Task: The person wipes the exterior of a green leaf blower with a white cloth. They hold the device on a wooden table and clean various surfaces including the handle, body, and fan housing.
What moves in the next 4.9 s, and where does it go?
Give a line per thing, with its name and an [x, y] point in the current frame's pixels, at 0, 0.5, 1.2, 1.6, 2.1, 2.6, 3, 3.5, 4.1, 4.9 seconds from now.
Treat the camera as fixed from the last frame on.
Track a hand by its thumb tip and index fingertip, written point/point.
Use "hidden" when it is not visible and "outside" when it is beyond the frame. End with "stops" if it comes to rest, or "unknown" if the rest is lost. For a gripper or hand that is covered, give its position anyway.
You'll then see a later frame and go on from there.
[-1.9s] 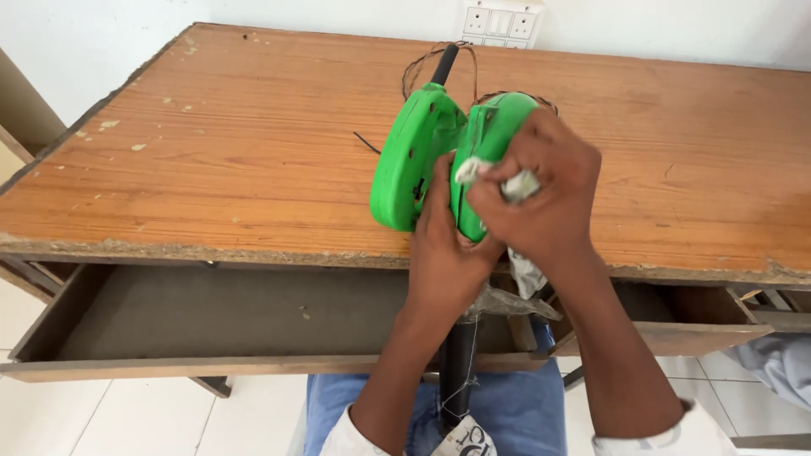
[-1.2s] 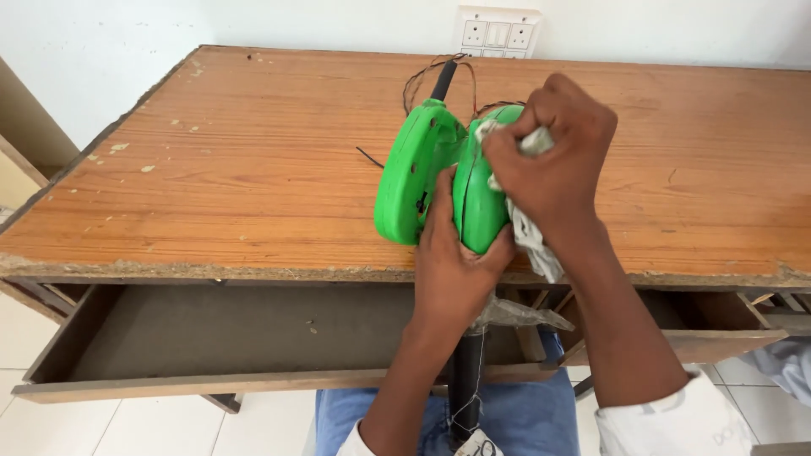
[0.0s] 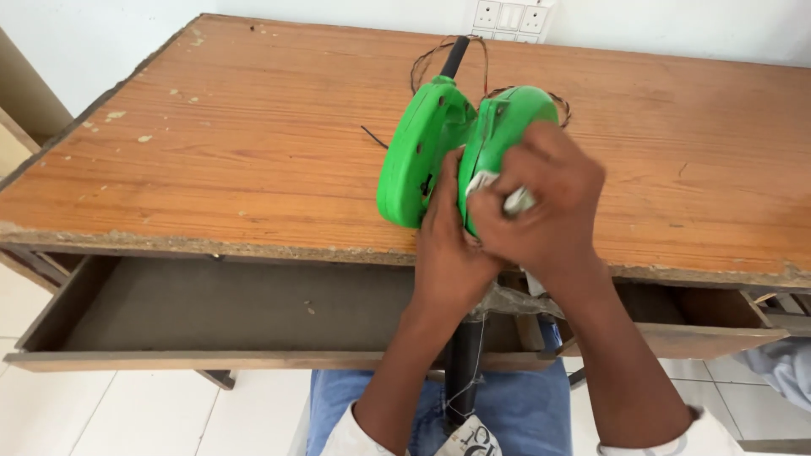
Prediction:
white cloth: [513, 200] [502, 194] [541, 199] [545, 209] [545, 214] [539, 209] [540, 210] [534, 197] [540, 215] [526, 246]
right hand: [491, 186]/[518, 202] [482, 180]/[507, 189] [510, 117]/[518, 106] [515, 129]/[522, 114] [509, 131]/[519, 123] [515, 128]/[523, 123] [517, 131]/[521, 127] [531, 112]/[527, 111] [512, 133]/[515, 125] [489, 160]/[502, 165]

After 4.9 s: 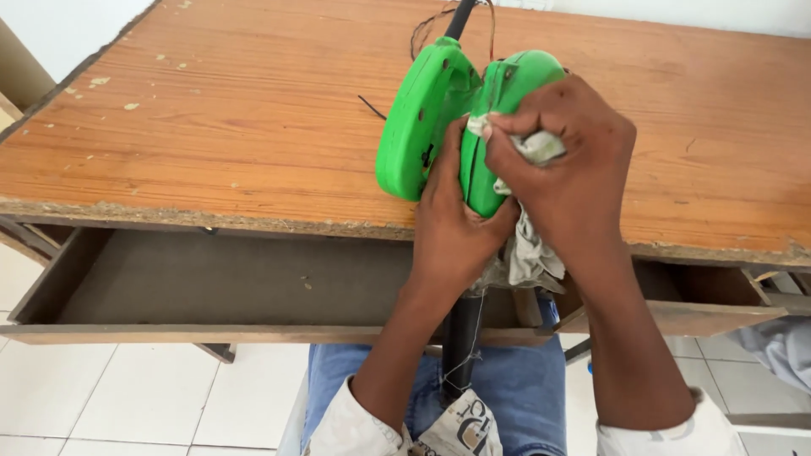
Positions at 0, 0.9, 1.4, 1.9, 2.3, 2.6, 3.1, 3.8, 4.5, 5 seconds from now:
green leaf blower: [464, 123] [471, 107] [460, 116] [447, 115] [449, 118] [460, 101] [445, 120] [435, 100] [447, 91] [445, 88]
white cloth: [530, 222] [509, 157] [496, 50] [565, 143] [560, 143] [562, 175] [481, 53] [490, 85] [505, 107] [498, 110]
left hand: [519, 196]/[462, 113] [522, 366]/[511, 367] [504, 362]/[477, 372] [499, 361]/[477, 371] [490, 368]/[472, 370] [488, 374]/[471, 367] [478, 376]/[465, 372] [436, 344]/[425, 320] [459, 95]/[404, 54] [461, 105]/[420, 67]
right hand: [492, 130]/[506, 135] [470, 141]/[490, 152] [474, 45]/[494, 62] [448, 83]/[477, 105] [458, 65]/[475, 92] [447, 116]/[470, 137] outside/[523, 33] [485, 22]/[503, 1] [509, 40]/[508, 9] [494, 27]/[504, 12]

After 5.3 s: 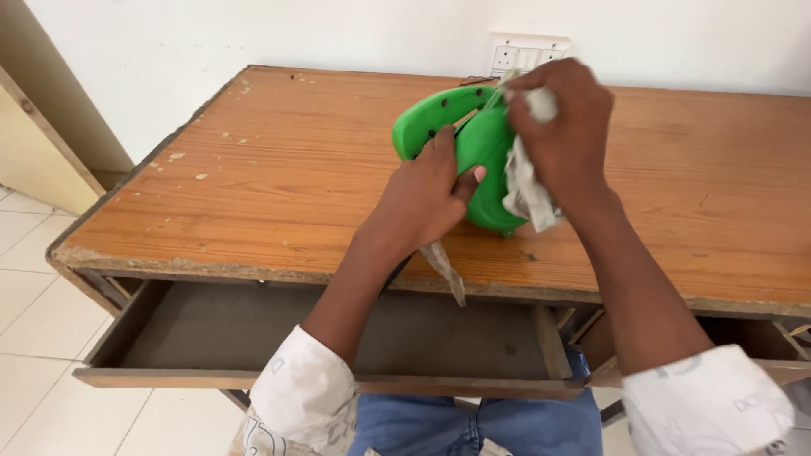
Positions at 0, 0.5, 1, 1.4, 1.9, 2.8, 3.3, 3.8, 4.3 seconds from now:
green leaf blower: [471, 152] [477, 155] [518, 134] [549, 171] [550, 174] [532, 169] [525, 167] stops
white cloth: [526, 171] [532, 166] [578, 191] [595, 243] [586, 246] [556, 248] [549, 243] [545, 239] [549, 236]
left hand: [480, 171]/[448, 129] [482, 175]/[442, 125] [517, 218]/[541, 130] [530, 249]/[545, 193] [518, 255]/[513, 198] [525, 239]/[502, 199] [516, 237]/[508, 188] [515, 241]/[506, 200] [514, 240]/[506, 202]
right hand: [512, 98]/[516, 91] [523, 101]/[530, 90] [575, 125]/[583, 119] [600, 183]/[613, 175] [601, 186]/[627, 180] [543, 234]/[557, 215] [536, 223]/[546, 204] [532, 221]/[542, 201] [537, 219]/[547, 196]

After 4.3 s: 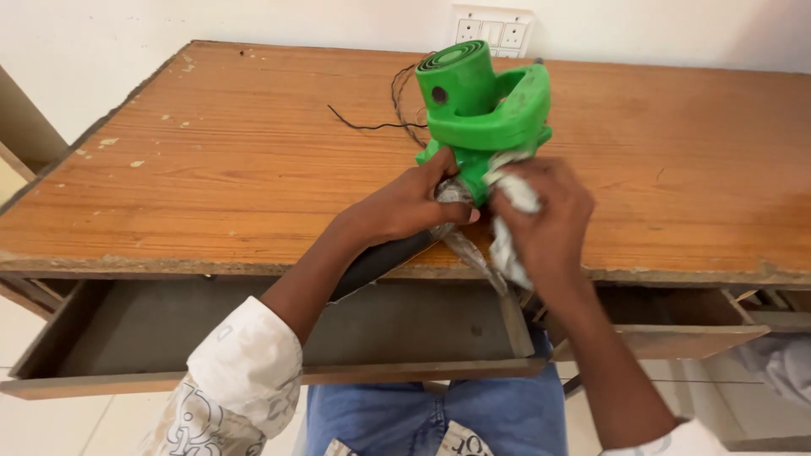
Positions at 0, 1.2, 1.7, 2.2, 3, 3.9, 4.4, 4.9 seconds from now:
white cloth: [511, 209] [515, 200] [552, 176] [512, 203] [537, 188] [521, 187] [515, 207] [524, 202]
left hand: [475, 216]/[466, 177] [479, 213]/[474, 173] [484, 209]/[478, 148] [477, 218]/[481, 168] [473, 220]/[467, 175] [470, 217]/[472, 160] [476, 216]/[473, 167] [478, 217]/[463, 176]
right hand: [499, 192]/[506, 168] [504, 190]/[506, 165] [542, 159]/[549, 136] [500, 204]/[502, 173] [525, 167]/[538, 143] [508, 177]/[517, 149] [493, 194]/[500, 172] [504, 181]/[516, 158]

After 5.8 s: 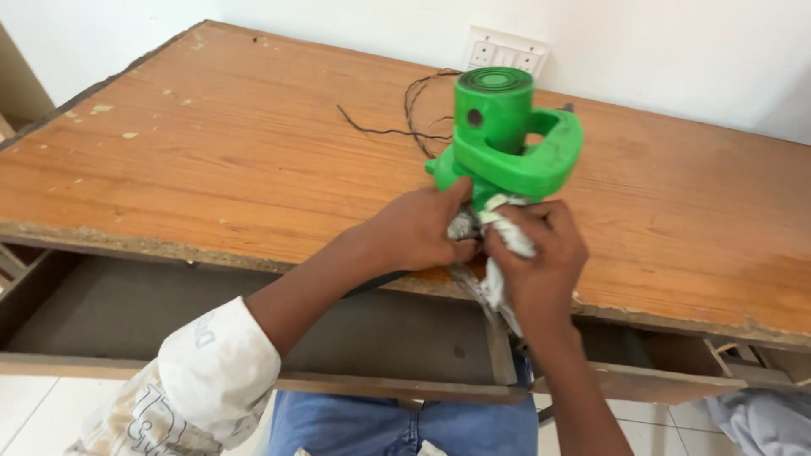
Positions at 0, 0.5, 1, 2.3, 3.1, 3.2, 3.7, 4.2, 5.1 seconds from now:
green leaf blower: [498, 158] [504, 168] stops
white cloth: [504, 243] [524, 255] [507, 269] [511, 265] [510, 266] [509, 272] [515, 263] [514, 265] [523, 259]
left hand: [471, 248]/[466, 194] [470, 256]/[469, 202] [466, 265]/[470, 211] [467, 260]/[465, 208] stops
right hand: [493, 232]/[502, 208] [510, 231]/[525, 213] [489, 259]/[492, 235] [490, 258]/[491, 233] [491, 257]/[495, 237] [489, 263]/[490, 240] [491, 246]/[505, 226] [493, 243]/[503, 229] [498, 239]/[511, 231]

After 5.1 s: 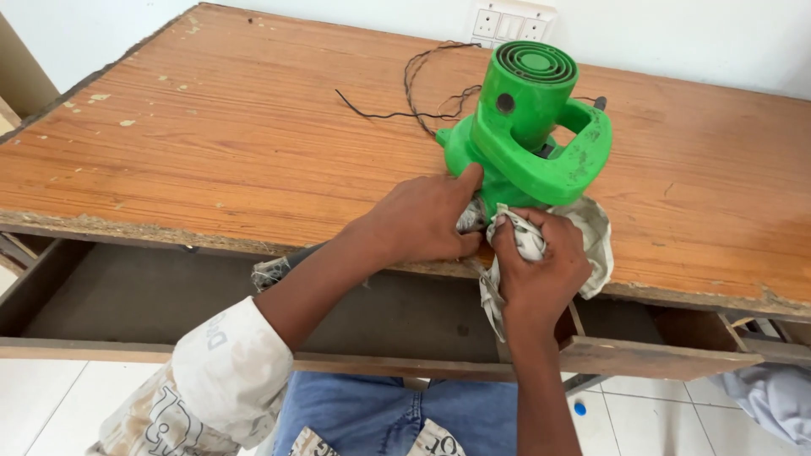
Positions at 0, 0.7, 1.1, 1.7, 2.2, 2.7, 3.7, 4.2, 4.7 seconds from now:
green leaf blower: [513, 147] [513, 147] [512, 149] [510, 149] [509, 150] [508, 147] [507, 149] [508, 150] [522, 166]
white cloth: [528, 241] [524, 240] [529, 242] [532, 238] [521, 246] [528, 241] [517, 247] [542, 256] [629, 247]
left hand: [476, 240]/[465, 188] [476, 239]/[468, 186] [475, 239]/[471, 185] [472, 242]/[468, 187] [471, 241]/[466, 188] [471, 242]/[466, 187] [468, 243]/[466, 186] [471, 244]/[469, 189] [451, 238]/[476, 186]
right hand: [502, 220]/[516, 211] [500, 224]/[511, 212] [503, 225]/[516, 216] [508, 221]/[522, 211] [492, 232]/[505, 224] [501, 226]/[516, 221] [492, 228]/[504, 220] [538, 222]/[560, 219] [601, 196]/[615, 182]

